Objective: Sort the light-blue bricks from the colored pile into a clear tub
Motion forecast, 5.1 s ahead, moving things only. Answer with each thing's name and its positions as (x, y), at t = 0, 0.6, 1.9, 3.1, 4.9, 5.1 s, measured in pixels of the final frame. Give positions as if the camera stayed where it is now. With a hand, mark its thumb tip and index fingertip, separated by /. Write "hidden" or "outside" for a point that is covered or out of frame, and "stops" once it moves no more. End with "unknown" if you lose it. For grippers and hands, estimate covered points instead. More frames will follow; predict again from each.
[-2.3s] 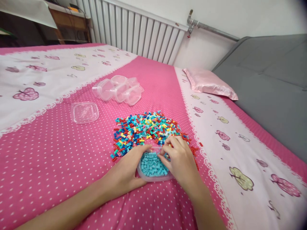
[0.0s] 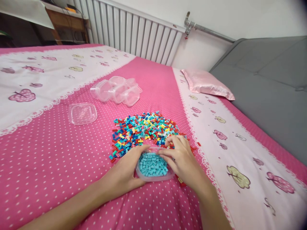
right hand: (161, 153)/(156, 155) (188, 142)/(185, 143) (165, 155)/(163, 154) (164, 154)/(161, 156) unknown

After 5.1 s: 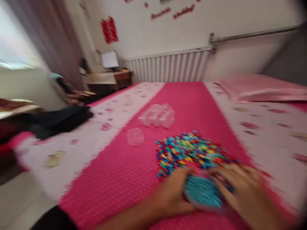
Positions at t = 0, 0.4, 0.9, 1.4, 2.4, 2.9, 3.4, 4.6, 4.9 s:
small light-blue brick: hidden hidden hidden (237, 175) (217, 174) hidden hidden hidden hidden
left hand: (206, 213)/(199, 173) (199, 197)/(197, 167) (198, 195)/(195, 166) (201, 196)/(195, 166) (203, 201)/(200, 178) (203, 203)/(203, 176) (206, 205)/(202, 178) (205, 206)/(199, 174) (207, 207)/(200, 173)

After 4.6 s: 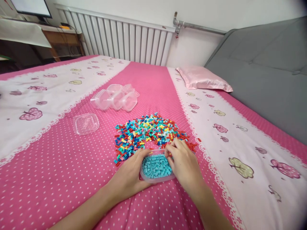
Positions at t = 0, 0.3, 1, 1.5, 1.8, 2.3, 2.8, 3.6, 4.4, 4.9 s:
clear tub of light-blue bricks: (158, 167) (159, 167) (158, 169) (159, 168) (159, 168) (159, 167) (156, 167) (159, 172) (163, 171) (163, 171)
left hand: (156, 181)/(153, 155) (157, 182)/(153, 154) (129, 159)/(127, 154) (129, 152)/(129, 151) (133, 154)/(136, 152) (145, 160)/(146, 157) (142, 155)/(145, 152) (142, 157)/(149, 155) (131, 150)/(136, 149) (134, 155)/(140, 150)
right hand: (170, 155)/(166, 157) (171, 149)/(168, 147) (163, 154)/(159, 154) (163, 153)/(159, 152) (163, 153)/(159, 151) (150, 157)/(146, 155) (154, 156)/(151, 158) (150, 159)/(150, 163) (168, 148)/(163, 150) (168, 144)/(163, 146)

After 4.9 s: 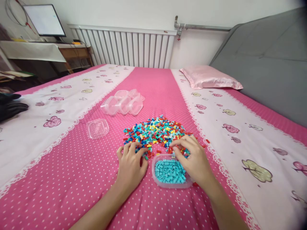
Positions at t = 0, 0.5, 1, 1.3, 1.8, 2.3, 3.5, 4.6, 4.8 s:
left hand: (143, 156)/(148, 152) (143, 153)/(147, 154) (140, 155)/(145, 153) (142, 152)/(144, 151) (148, 163)/(152, 164) (146, 155)/(150, 156) (144, 150)/(146, 153) (145, 154)/(146, 152) (146, 155)/(146, 152)
right hand: (176, 146)/(171, 148) (175, 146)/(170, 148) (175, 147)/(170, 149) (175, 147)/(170, 149) (155, 169)/(153, 168) (163, 163)/(163, 164) (158, 166)/(157, 170) stops

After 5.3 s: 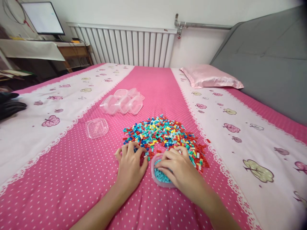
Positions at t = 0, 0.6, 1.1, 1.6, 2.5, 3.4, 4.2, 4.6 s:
small light-blue brick: hidden hidden (148, 155) (148, 155) (157, 158) stops
left hand: (145, 155)/(146, 152) (144, 157)/(146, 155) (145, 156)/(148, 156) (146, 154)/(148, 155) (152, 158)/(156, 157) stops
right hand: (158, 167)/(156, 172) (161, 165)/(159, 170) (162, 164)/(160, 168) (162, 157)/(157, 158) (162, 161)/(160, 162) stops

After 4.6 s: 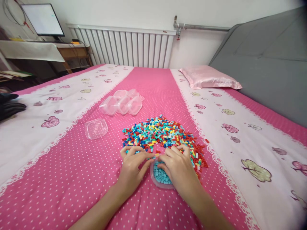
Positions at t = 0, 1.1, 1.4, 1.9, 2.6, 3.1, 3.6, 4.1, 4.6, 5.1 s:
left hand: (152, 157)/(155, 157) (152, 158)/(155, 156) (152, 159)/(155, 158) (155, 162)/(156, 162) (153, 159)/(156, 161) (154, 159)/(155, 162) (140, 149)/(144, 152) (128, 148)/(135, 148) (136, 154)/(136, 154) (137, 154)/(137, 153)
right hand: (159, 163)/(160, 162) (158, 163)/(159, 166) (161, 156)/(161, 157) (158, 160)/(158, 162) (155, 176)/(158, 174) (156, 174)/(159, 172) (158, 172)/(161, 172) (163, 154)/(165, 158) (165, 152)/(166, 156) (165, 152)/(165, 155)

